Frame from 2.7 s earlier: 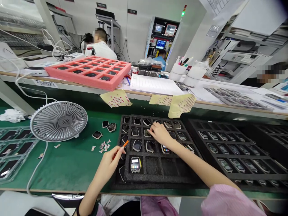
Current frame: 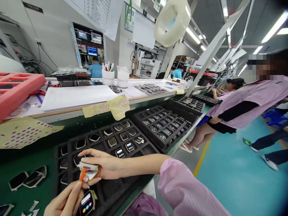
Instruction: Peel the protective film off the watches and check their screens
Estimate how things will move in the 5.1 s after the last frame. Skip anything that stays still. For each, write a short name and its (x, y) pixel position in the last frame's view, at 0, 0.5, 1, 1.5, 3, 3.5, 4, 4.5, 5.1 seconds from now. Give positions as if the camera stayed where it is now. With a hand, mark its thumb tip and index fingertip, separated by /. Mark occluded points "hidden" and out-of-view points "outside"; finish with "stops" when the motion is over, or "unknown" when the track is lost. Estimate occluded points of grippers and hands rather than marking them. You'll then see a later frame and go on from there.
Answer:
orange pry stick: hidden hidden outside outside (67, 187) (41, 206) outside outside (47, 207)
smartwatch body: (89, 168) (84, 170) (95, 144) (94, 153) (100, 151) stops
smartwatch body: (77, 160) (77, 160) (77, 160) (77, 160) (71, 177) (73, 171) (82, 149) (78, 163) (78, 163)
smartwatch body: (81, 182) (81, 182) (81, 182) (81, 182) (81, 182) (81, 182) (81, 182) (80, 185) (67, 191)
right hand: (82, 162)/(80, 157) (74, 165)/(77, 160) (92, 144)/(95, 138) (91, 154)/(91, 154) (58, 172)/(67, 172) (61, 170)/(71, 174) (76, 151)/(77, 149) (79, 176)/(82, 171) (70, 190)/(75, 182)

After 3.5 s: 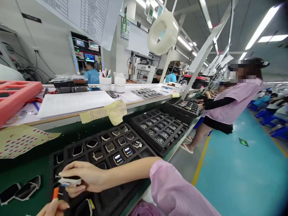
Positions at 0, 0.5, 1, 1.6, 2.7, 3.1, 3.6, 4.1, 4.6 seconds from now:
orange pry stick: outside outside outside outside (68, 202) (57, 206) outside outside (73, 204)
smartwatch body: (70, 179) (80, 156) (76, 171) stops
smartwatch body: (82, 189) (82, 189) (80, 192) (69, 197) (64, 200) (63, 204) (63, 189) (60, 209) (60, 209)
smartwatch body: (101, 175) (101, 175) hidden hidden hidden hidden hidden (93, 179) (100, 177)
right hand: (57, 179)/(68, 183) (73, 158)/(74, 156) (76, 185)/(79, 180) (66, 200)/(72, 191) (62, 189)/(66, 188) (61, 193)/(64, 187) (66, 184)/(67, 180) (83, 185)/(83, 184) (94, 182)/(97, 176)

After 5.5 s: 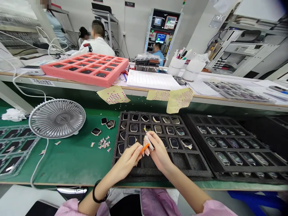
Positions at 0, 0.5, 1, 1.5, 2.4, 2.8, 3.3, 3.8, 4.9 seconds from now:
orange pry stick: (144, 149) (144, 145) (145, 147) (142, 149) (108, 145) (103, 142) (127, 148) (156, 150) (151, 150)
smartwatch body: (148, 143) (148, 143) (148, 143) (144, 147) (150, 137) (149, 141) stops
smartwatch body: (164, 142) (164, 142) (164, 142) (164, 142) hidden hidden (162, 143) (159, 148) (156, 148)
left hand: (143, 146)/(143, 156) (142, 147)/(143, 158) (142, 148)/(143, 159) (140, 148)/(142, 160) (116, 142)/(114, 151) (106, 142)/(105, 143) (131, 148)/(133, 148) (154, 154)/(156, 162) (152, 153)/(152, 162)
right hand: (147, 135)/(146, 137) (147, 135)/(147, 138) (147, 134)/(146, 138) (143, 137)/(143, 142) (148, 132)/(149, 130) (151, 137)/(150, 136) (160, 140)/(162, 140) (160, 139)/(157, 138) (152, 139)/(152, 140)

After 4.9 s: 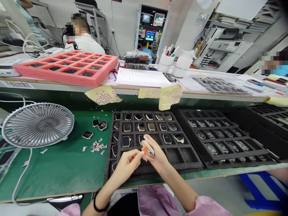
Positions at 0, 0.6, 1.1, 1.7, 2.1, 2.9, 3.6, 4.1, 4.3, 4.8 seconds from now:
orange pry stick: (144, 149) (107, 144) (96, 140) (148, 149) (147, 149) (106, 143) (108, 139) (147, 151) (151, 151) (151, 152)
smartwatch body: (149, 147) (153, 137) (154, 140) stops
smartwatch body: (167, 139) (167, 139) (166, 138) (152, 145) (152, 147) (164, 133) (169, 140) stops
smartwatch body: (179, 138) (179, 138) (179, 138) (179, 138) (179, 138) (179, 138) (179, 137) (167, 142) (156, 148) (155, 149)
left hand: (145, 153)/(145, 161) (114, 144)/(111, 152) (99, 143)/(100, 143) (144, 153)/(146, 163) (144, 153)/(146, 164) (114, 144)/(109, 154) (108, 142)/(110, 146) (143, 153)/(146, 161) (148, 154)/(150, 165) (147, 155)/(148, 168)
right hand: (145, 138)/(145, 140) (152, 133)/(151, 133) (162, 136)/(162, 135) (149, 136)/(150, 140) (149, 137)/(149, 141) (164, 131)/(163, 130) (177, 134)/(181, 138) (168, 135)/(164, 138) (153, 139)/(151, 142) (153, 140)/(150, 142)

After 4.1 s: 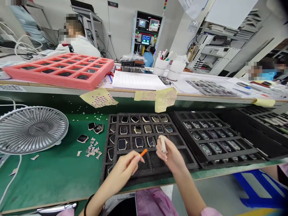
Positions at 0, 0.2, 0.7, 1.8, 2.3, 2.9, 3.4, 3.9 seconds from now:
orange pry stick: (143, 154) (147, 154) (146, 155) (120, 155) (87, 157) (91, 153) (96, 150) (126, 160)
smartwatch body: (163, 144) (152, 150) (151, 151) (156, 150) (164, 145) (174, 140) stops
smartwatch body with yellow tab: (124, 163) (124, 163) (124, 163) (124, 163) (124, 163) (124, 163) (122, 165) (129, 153)
left hand: (139, 156)/(143, 164) (144, 157)/(146, 168) (143, 158)/(144, 171) (124, 151)/(119, 165) (89, 155)/(89, 164) (94, 152)/(93, 161) (95, 152)/(98, 156) (123, 162)/(126, 173)
right hand: (164, 138)/(160, 140) (149, 142)/(147, 144) (148, 142)/(146, 145) (149, 149)/(148, 146) unknown

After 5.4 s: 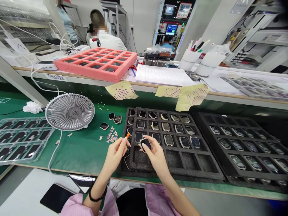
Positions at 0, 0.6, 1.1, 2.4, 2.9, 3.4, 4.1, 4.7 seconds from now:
orange pry stick: (127, 137) (157, 154) (159, 154) (110, 134) (120, 133) (117, 135) (131, 136) (131, 135)
smartwatch body with yellow tab: (145, 145) (142, 152) (142, 152) (142, 152) (142, 152) hidden hidden hidden
black foam tray of watches: (236, 144) (236, 144) (236, 144) hidden hidden (177, 137) (175, 140) (174, 145)
left hand: (128, 139)/(130, 148) (158, 157)/(155, 156) (158, 154)/(157, 155) (114, 133)/(110, 133) (124, 134)/(121, 134) (122, 136)/(120, 137) (138, 138)/(138, 137) (136, 141)/(135, 141)
right hand: (143, 144)/(143, 137) (195, 146)/(193, 141) unknown

